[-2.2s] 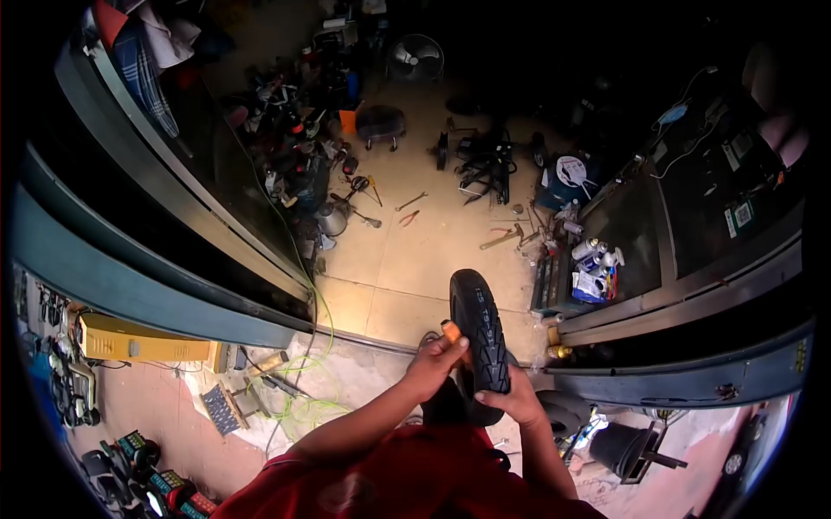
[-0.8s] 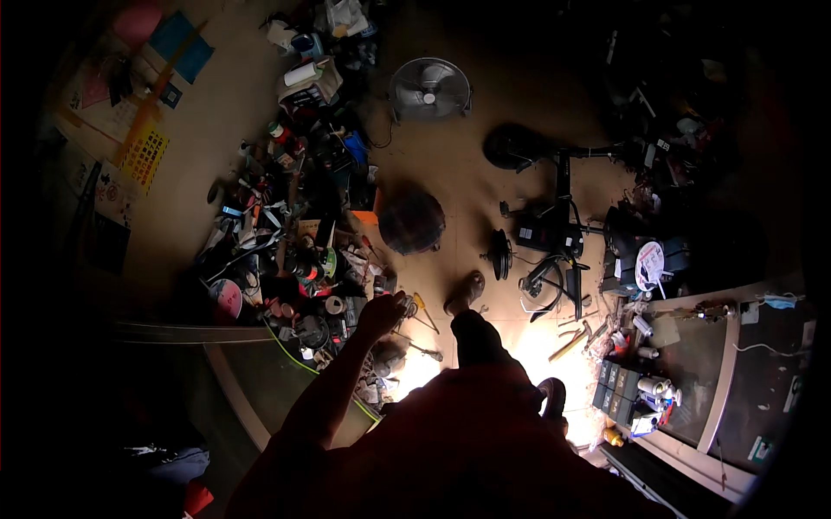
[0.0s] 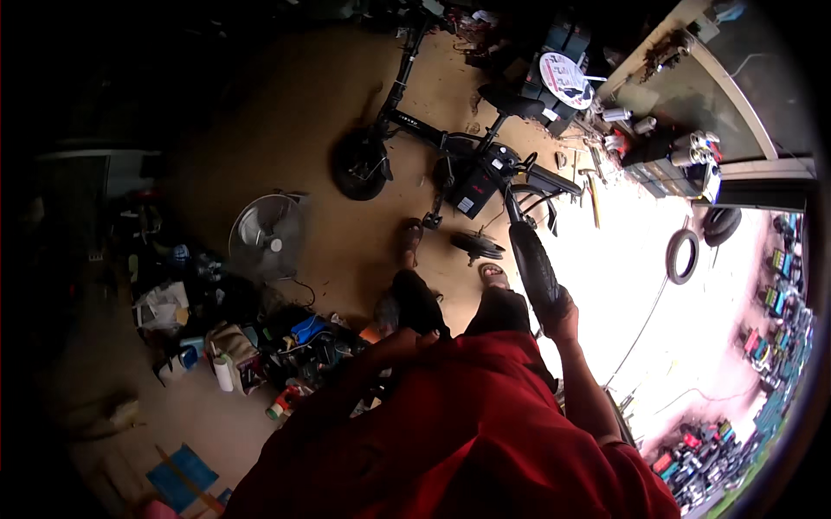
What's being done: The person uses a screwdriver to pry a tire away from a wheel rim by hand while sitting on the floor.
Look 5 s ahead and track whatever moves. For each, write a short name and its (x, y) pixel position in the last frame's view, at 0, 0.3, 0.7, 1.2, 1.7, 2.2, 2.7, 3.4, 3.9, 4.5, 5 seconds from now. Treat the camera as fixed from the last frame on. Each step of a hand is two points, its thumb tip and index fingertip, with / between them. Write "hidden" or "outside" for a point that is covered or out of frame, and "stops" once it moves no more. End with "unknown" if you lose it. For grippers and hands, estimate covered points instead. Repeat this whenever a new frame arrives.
black rubber tire: (535, 270) (527, 283) (535, 288) (516, 284) (514, 283) (505, 280) (514, 279) (505, 280) (505, 274) (504, 267) (501, 269)
orange-handled screwdriver: (442, 354) (409, 315) (445, 273) (457, 273) (455, 264) (444, 257) (441, 274) stops
left hand: (434, 343)/(417, 354) (400, 323)/(397, 315) (450, 276)/(451, 273) (448, 277)/(450, 276) (450, 266)/(452, 264) (443, 264)/(455, 272) (468, 279)/(473, 271) (468, 257)/(474, 246) (472, 255)/(480, 246) (481, 253)/(489, 242) (479, 253)/(483, 246)
right hand: (537, 306)/(552, 290) (528, 322)/(542, 308) (547, 307)/(546, 298) (528, 295)/(523, 284) (526, 287)/(530, 278) (503, 272)/(520, 267) (513, 276)/(521, 278) (503, 273)/(512, 277) (499, 264)/(507, 273) (492, 246)/(500, 252) (491, 251)/(496, 255)

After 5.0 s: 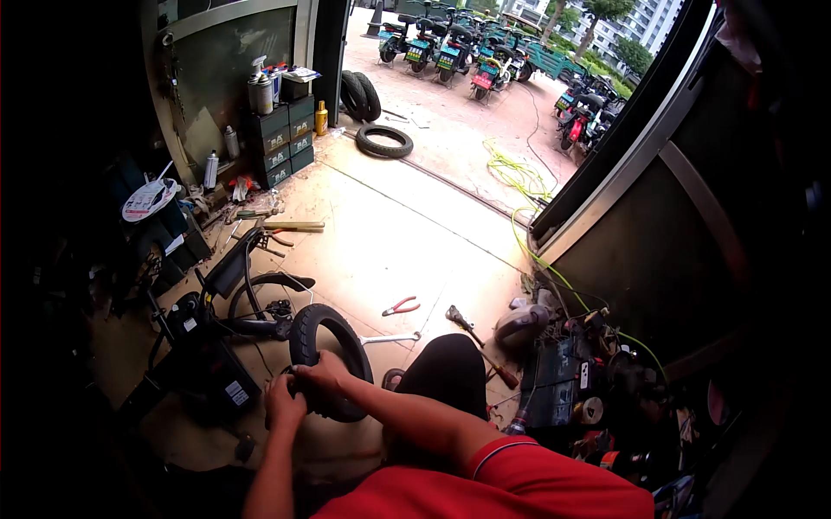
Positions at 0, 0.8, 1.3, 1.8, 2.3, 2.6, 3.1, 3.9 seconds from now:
black rubber tire: (330, 361) (340, 360) (341, 357) (338, 358) (340, 355) (343, 353) (349, 352) (365, 341)
left hand: (300, 391)/(291, 381) (302, 391)/(285, 378) (304, 390)/(286, 378) (303, 390)/(284, 378) (302, 390)/(284, 378) (301, 390)/(284, 378) (294, 381)/(274, 374) (301, 388)/(284, 383)
right hand: (295, 370)/(310, 366) (330, 354)/(348, 349) (326, 349)/(346, 333) (324, 337)/(332, 336) (333, 321)/(339, 329) (342, 310)/(345, 317) (339, 316)/(363, 319) (400, 293)/(405, 280)

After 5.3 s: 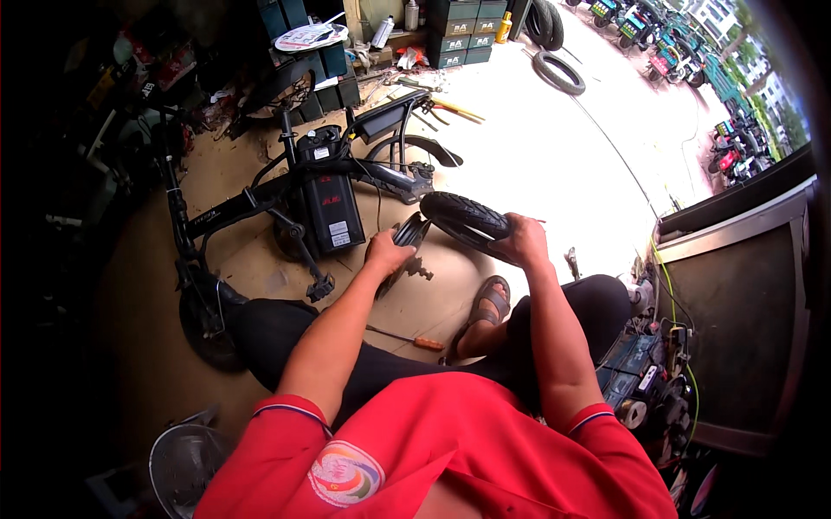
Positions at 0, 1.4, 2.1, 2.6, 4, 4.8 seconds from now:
black rubber tire: (470, 226) (451, 259) (458, 258) (537, 236) (439, 262) (442, 257)
left hand: (413, 249)/(399, 239) (422, 228)/(410, 222) (412, 226)/(401, 221) (408, 225)/(396, 219) (423, 239)/(407, 227) (423, 231)/(419, 243)
right hand: (495, 243)/(507, 225) (452, 250)/(456, 255) (488, 242)/(467, 228) (583, 209)/(567, 198) (445, 257)/(455, 266) (446, 247)/(457, 254)

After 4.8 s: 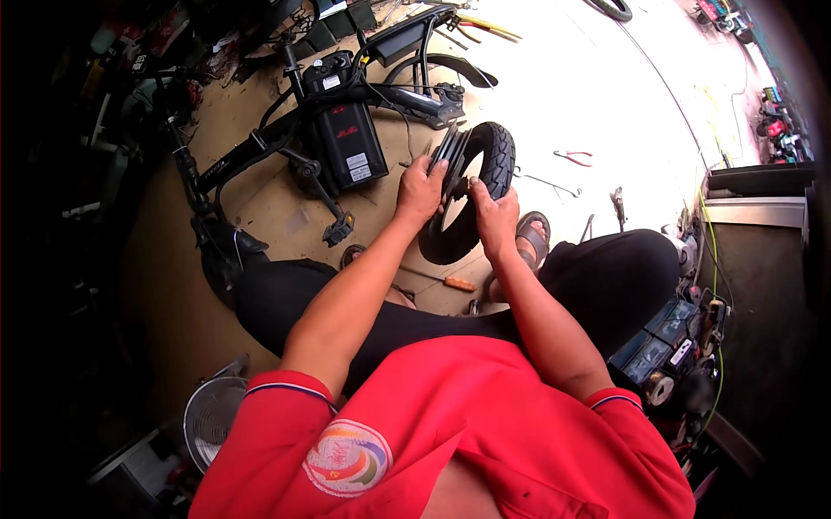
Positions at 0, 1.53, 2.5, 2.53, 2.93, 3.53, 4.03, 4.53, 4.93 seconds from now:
black rubber tire: (470, 192) (492, 183) (486, 169) (484, 169) (490, 162) (492, 164) (485, 149) (488, 148) (499, 149)
orange-handled screwdriver: (438, 278) (438, 278) (438, 278) (438, 278) (439, 274) (533, 194) (529, 188) (496, 191) (495, 193)
hub motor wheel rim: (445, 175) (455, 177) (457, 158) (457, 157) (465, 148) (467, 151) (460, 139) (467, 133) (478, 134)
left hand: (448, 162)/(443, 175) (474, 203)/(466, 188) (474, 220)/(452, 182) (470, 220)/(450, 184) (468, 213)/(450, 183) (467, 198)/(454, 171) (471, 187)/(448, 151) (463, 188)/(453, 154) (475, 187)/(467, 152)
right hand: (474, 181)/(488, 188) (488, 191)/(500, 192) (495, 157)/(497, 165) (511, 161)/(504, 166) (451, 289)/(455, 285) (567, 214)/(566, 210) (527, 236)/(528, 227) (485, 237)/(483, 230) (478, 230)/(480, 219)

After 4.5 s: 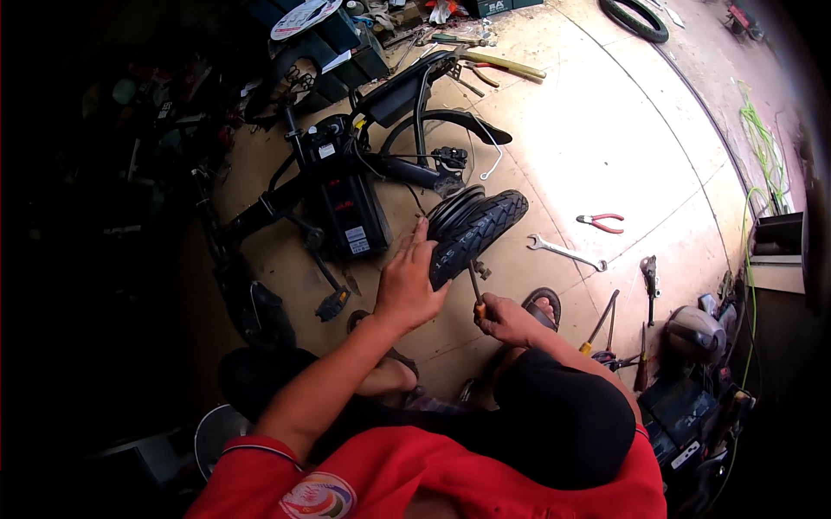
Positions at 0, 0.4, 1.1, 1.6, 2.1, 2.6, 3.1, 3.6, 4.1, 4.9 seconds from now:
black rubber tire: (476, 235) (487, 238) (486, 241) (490, 239) (502, 243) (495, 245) (483, 248) (480, 223) (475, 236) (462, 237)
orange-handled screwdriver: (476, 291) (474, 295) (493, 297) (505, 291) (518, 297) (515, 302) (530, 268) (507, 273) (531, 248) (570, 239)
hub motor wheel rim: (453, 218) (464, 220) (461, 222) (461, 223) (472, 229) (464, 232) (459, 237) (464, 222) (482, 253) (471, 251)
left hand: (446, 280)/(434, 244) (458, 281)/(447, 244) (457, 288)/(446, 246) (461, 286)/(450, 245) (487, 289)/(455, 225) (486, 293)/(456, 238) (470, 299)/(445, 251) (470, 264)/(445, 225) (472, 248)/(451, 219) (450, 247)/(430, 225)
right hand: (481, 322)/(482, 313) (475, 314)/(479, 301) (497, 321)/(497, 298) (529, 321)/(525, 288) (541, 325)/(536, 292) (549, 334)/(542, 299) (566, 273)/(555, 262) (516, 300)/(516, 294) (538, 256)/(542, 255) (563, 264)/(563, 259)

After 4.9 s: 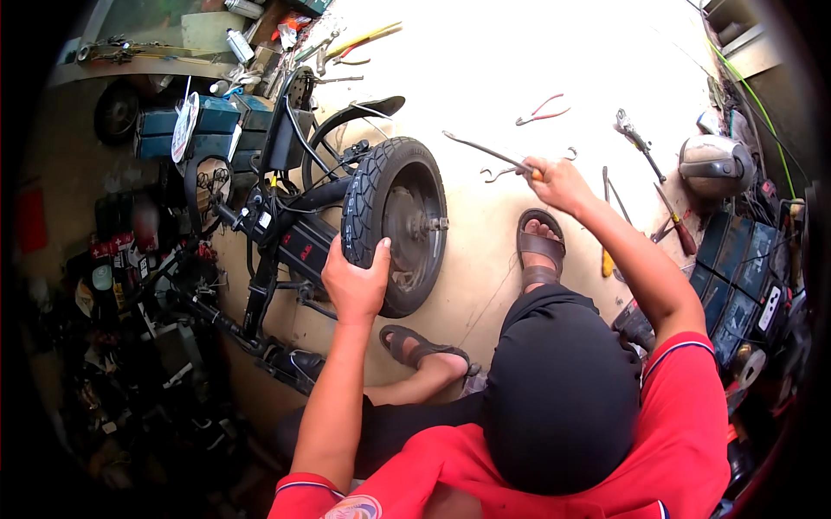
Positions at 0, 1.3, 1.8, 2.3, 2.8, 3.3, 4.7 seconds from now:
black rubber tire: (393, 223) (410, 207) (403, 242) (429, 234) (411, 244) (388, 261) (398, 234)
orange-handled screwdriver: (497, 156) (431, 228) (453, 253) (497, 258) (477, 234) (484, 260) (468, 253)
hub motor wheel rim: (410, 230) (430, 209) (385, 237) (404, 241) (398, 255) (399, 270) (411, 241)
left hand: (385, 241)/(359, 232) (413, 209)/(378, 209) (415, 280)/(348, 254) (438, 277)/(390, 249) (421, 285)/(387, 265) (385, 275)/(363, 262) (395, 253)/(376, 250)
right hand: (526, 179)/(524, 173) (426, 231)/(426, 249) (468, 275)/(473, 264) (525, 281)/(530, 272) (523, 214)/(520, 209) (515, 261)/(509, 259) (492, 260)/(500, 252)

